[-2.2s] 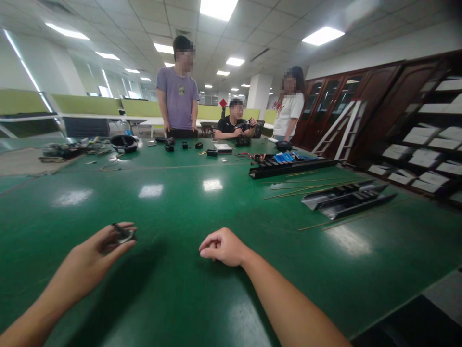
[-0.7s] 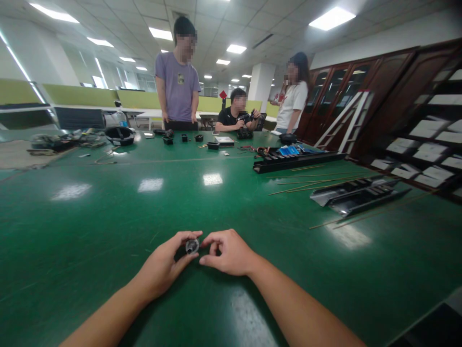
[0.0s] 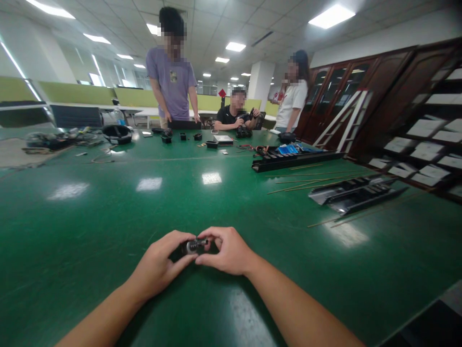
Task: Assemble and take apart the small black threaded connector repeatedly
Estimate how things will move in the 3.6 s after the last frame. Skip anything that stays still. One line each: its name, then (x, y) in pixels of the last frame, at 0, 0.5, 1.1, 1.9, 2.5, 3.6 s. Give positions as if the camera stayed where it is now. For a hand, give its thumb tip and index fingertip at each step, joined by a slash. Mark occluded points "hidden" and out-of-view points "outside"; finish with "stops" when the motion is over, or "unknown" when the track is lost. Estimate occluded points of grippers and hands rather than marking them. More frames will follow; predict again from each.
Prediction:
right hand: (195, 264)/(197, 243) (197, 263)/(199, 248) (202, 257)/(199, 249) (201, 256)/(201, 251) (201, 255)/(203, 252) (208, 249)/(209, 245)

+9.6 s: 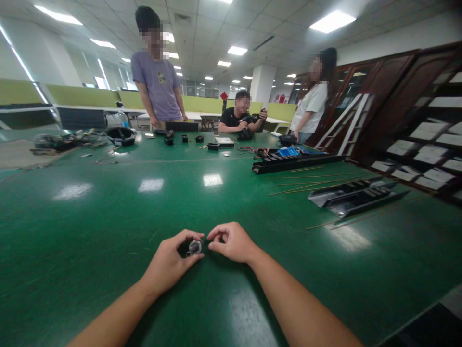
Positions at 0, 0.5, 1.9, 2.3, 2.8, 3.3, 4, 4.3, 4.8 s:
left hand: (202, 254)/(202, 241) (203, 255)/(202, 241) (201, 251)/(200, 229) (201, 251)/(201, 239) (202, 252)/(201, 239) (202, 252)/(200, 239) (199, 250)/(198, 237) (197, 248)/(195, 238) (195, 246)/(194, 237)
right hand: (211, 247)/(208, 242) (211, 248)/(208, 243) (210, 249)/(207, 231) (209, 253)/(205, 240) (209, 249)/(205, 243) (210, 249)/(206, 243) (209, 250)/(207, 242) (208, 248)/(208, 243) (209, 246)/(211, 242)

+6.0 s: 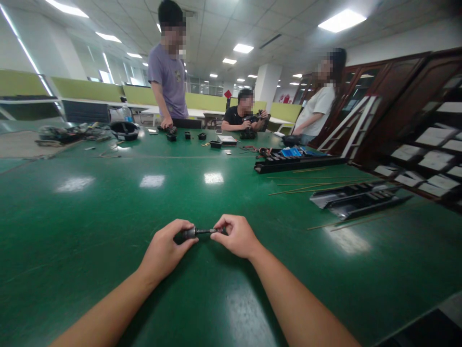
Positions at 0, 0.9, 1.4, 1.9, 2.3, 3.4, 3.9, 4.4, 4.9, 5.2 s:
black and silver threaded connector: hidden hidden hidden hidden hidden hidden hidden (125, 225) (197, 246) (197, 247)
right hand: (213, 236)/(216, 233) (214, 232)/(216, 228) (212, 237)/(215, 233) (210, 241)/(213, 236) (216, 243)/(215, 241) (209, 247)/(208, 241) (209, 247)/(208, 242) (213, 236)/(210, 231) (215, 239)/(208, 230) (214, 240)/(208, 231)

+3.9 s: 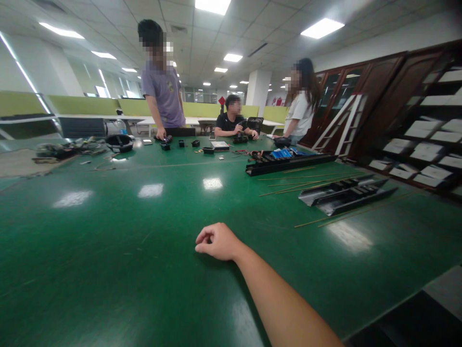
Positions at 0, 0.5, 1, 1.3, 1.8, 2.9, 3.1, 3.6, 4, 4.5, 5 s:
black and silver threaded connector: hidden (115, 234) (185, 251) (184, 251) (186, 251) (181, 250) (182, 250) (183, 250) (183, 249) (183, 249) (180, 244)
right hand: (197, 251)/(197, 246) (201, 240)/(199, 236) (204, 243)/(197, 235) (203, 244)/(197, 236) (200, 248)/(196, 245) (196, 253)/(193, 244) (196, 252)/(191, 245) (196, 252)/(191, 246) (196, 252)/(193, 246) (197, 252)/(194, 247) (193, 255)/(197, 253)

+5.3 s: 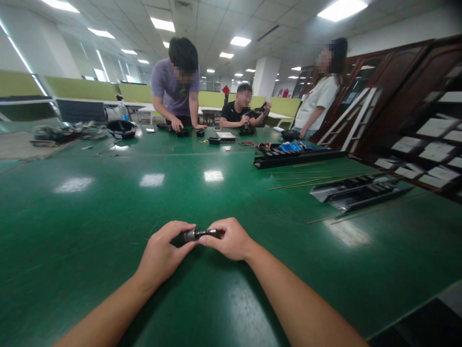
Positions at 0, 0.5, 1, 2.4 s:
right hand: (200, 240)/(210, 244) (204, 238)/(203, 239) (202, 238)/(203, 238) (210, 233)/(209, 229)

